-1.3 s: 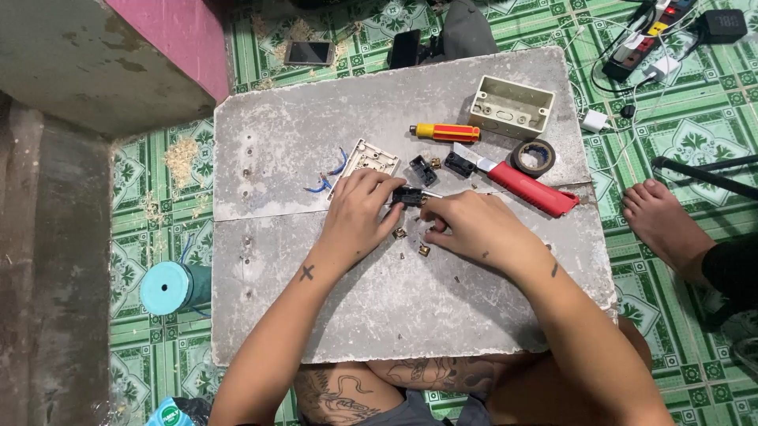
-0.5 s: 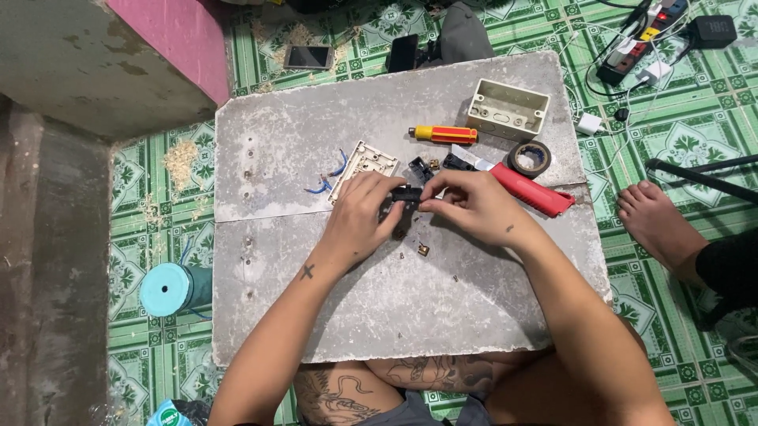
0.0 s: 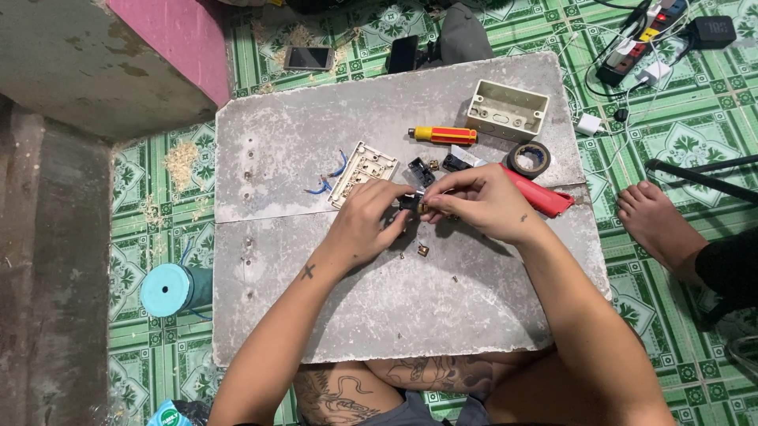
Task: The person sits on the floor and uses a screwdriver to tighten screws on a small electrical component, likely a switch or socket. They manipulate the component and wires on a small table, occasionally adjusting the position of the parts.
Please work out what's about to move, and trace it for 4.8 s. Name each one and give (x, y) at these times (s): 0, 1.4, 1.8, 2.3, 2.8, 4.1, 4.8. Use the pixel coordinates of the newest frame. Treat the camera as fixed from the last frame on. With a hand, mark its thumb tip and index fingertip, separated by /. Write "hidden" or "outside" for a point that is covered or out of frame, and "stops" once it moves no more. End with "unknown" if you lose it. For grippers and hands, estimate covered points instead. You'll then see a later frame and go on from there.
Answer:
black switch housing: (410, 204) (416, 206) (419, 207) (418, 207) (417, 207) (414, 200) (402, 189)
small brass terminal: (423, 207) (430, 191) (431, 191) (433, 192) (425, 195) (423, 193) hidden
left hand: (408, 212)/(415, 192) (414, 214)/(419, 191) (412, 213)/(419, 191) (411, 211)/(418, 191) (411, 208)/(415, 193) (409, 206)/(408, 195) (399, 194)/(398, 180)
right hand: (430, 203)/(426, 200) (435, 198)/(432, 179) (434, 190)/(436, 186) (439, 191)/(433, 187) (432, 197)/(431, 190) (432, 194)/(425, 194) (408, 242)/(405, 231)

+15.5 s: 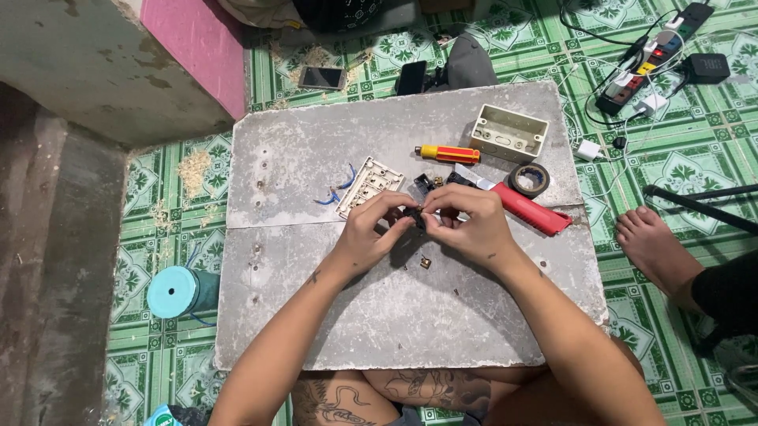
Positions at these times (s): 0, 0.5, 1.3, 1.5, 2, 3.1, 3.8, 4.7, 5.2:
black switch housing: (415, 218) (413, 219) (412, 212) (414, 211) (426, 199) (427, 197) (426, 204) (417, 214) (415, 215)
cream switch faceplate: (370, 188) (370, 188) (370, 188) (370, 188) (374, 191) (374, 181) (398, 201) (406, 216) (406, 219)
left hand: (414, 216)/(417, 204) (412, 217)/(416, 205) (401, 206)/(403, 191) (404, 210)/(405, 190) (375, 189)/(385, 179) (378, 206)/(354, 158) (408, 229)/(386, 170) (426, 244)/(404, 187) (427, 245)/(406, 188)
right hand: (424, 212)/(425, 213) (421, 216)/(418, 215) (419, 237)/(408, 184) (418, 233)/(410, 188) (425, 224)/(426, 177) (431, 217)/(430, 173) (428, 222)/(427, 178) (422, 228)/(410, 194) (422, 229)/(407, 196)

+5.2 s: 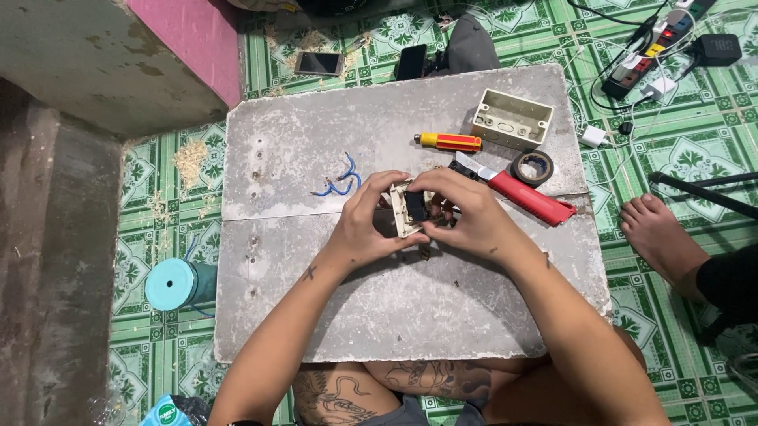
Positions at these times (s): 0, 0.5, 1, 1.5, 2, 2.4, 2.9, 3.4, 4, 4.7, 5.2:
black switch housing: (416, 206) (416, 210) (415, 210) (414, 210) (415, 209) (415, 210) (417, 216) (384, 292) (383, 300) (387, 293) (389, 283)
cream switch faceplate: (406, 209) (406, 213) (407, 213) (405, 212) (404, 212) (405, 213) (407, 217) (383, 283) (389, 288) (387, 281) (394, 273)
left hand: (428, 236)/(406, 177) (429, 239)/(410, 182) (428, 238)/(411, 184) (428, 238)/(409, 181) (428, 241)/(410, 184) (428, 241)/(410, 184) (427, 252)/(414, 186) (316, 180)/(366, 159) (356, 183)/(391, 181) (375, 189)/(400, 191) (381, 193)/(404, 193)
right hand: (422, 219)/(407, 186) (420, 223)/(405, 193) (420, 222)/(407, 192) (417, 221)/(405, 191) (418, 223)/(407, 188) (418, 224)/(407, 190) (419, 231)/(410, 196) (389, 302)/(367, 281) (398, 308)/(377, 292) (397, 299)/(376, 291) (401, 292)/(381, 276)

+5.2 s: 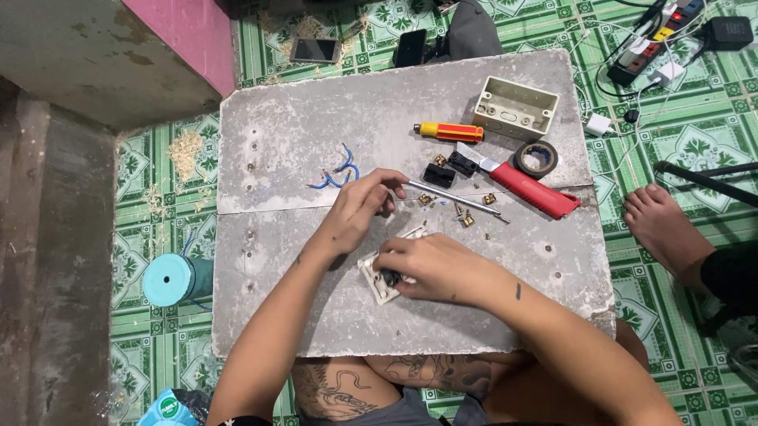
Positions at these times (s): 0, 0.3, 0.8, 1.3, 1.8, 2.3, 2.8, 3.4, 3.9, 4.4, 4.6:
black switch housing: (391, 276) (388, 247) (385, 241) (385, 239) (392, 239) (402, 233) stops
cream switch faceplate: (396, 265) (401, 241) (403, 241) (404, 240) (411, 238) (419, 236) stops
small metal screw: (457, 208) (457, 208) hidden hidden hidden (421, 206) (410, 215) stops
left hand: (382, 184)/(406, 183) (382, 184)/(406, 185) (393, 190)/(408, 187) (403, 265)/(418, 214) (405, 269)/(427, 215) (412, 265)/(418, 213) (404, 257)/(408, 216) stops
right hand: (402, 284)/(382, 269) (391, 264)/(382, 239) (445, 205)/(439, 194) (442, 205)/(438, 198) (445, 196)/(442, 187) (430, 205)/(424, 201) (419, 225)/(416, 222) (415, 224)/(412, 221) stops

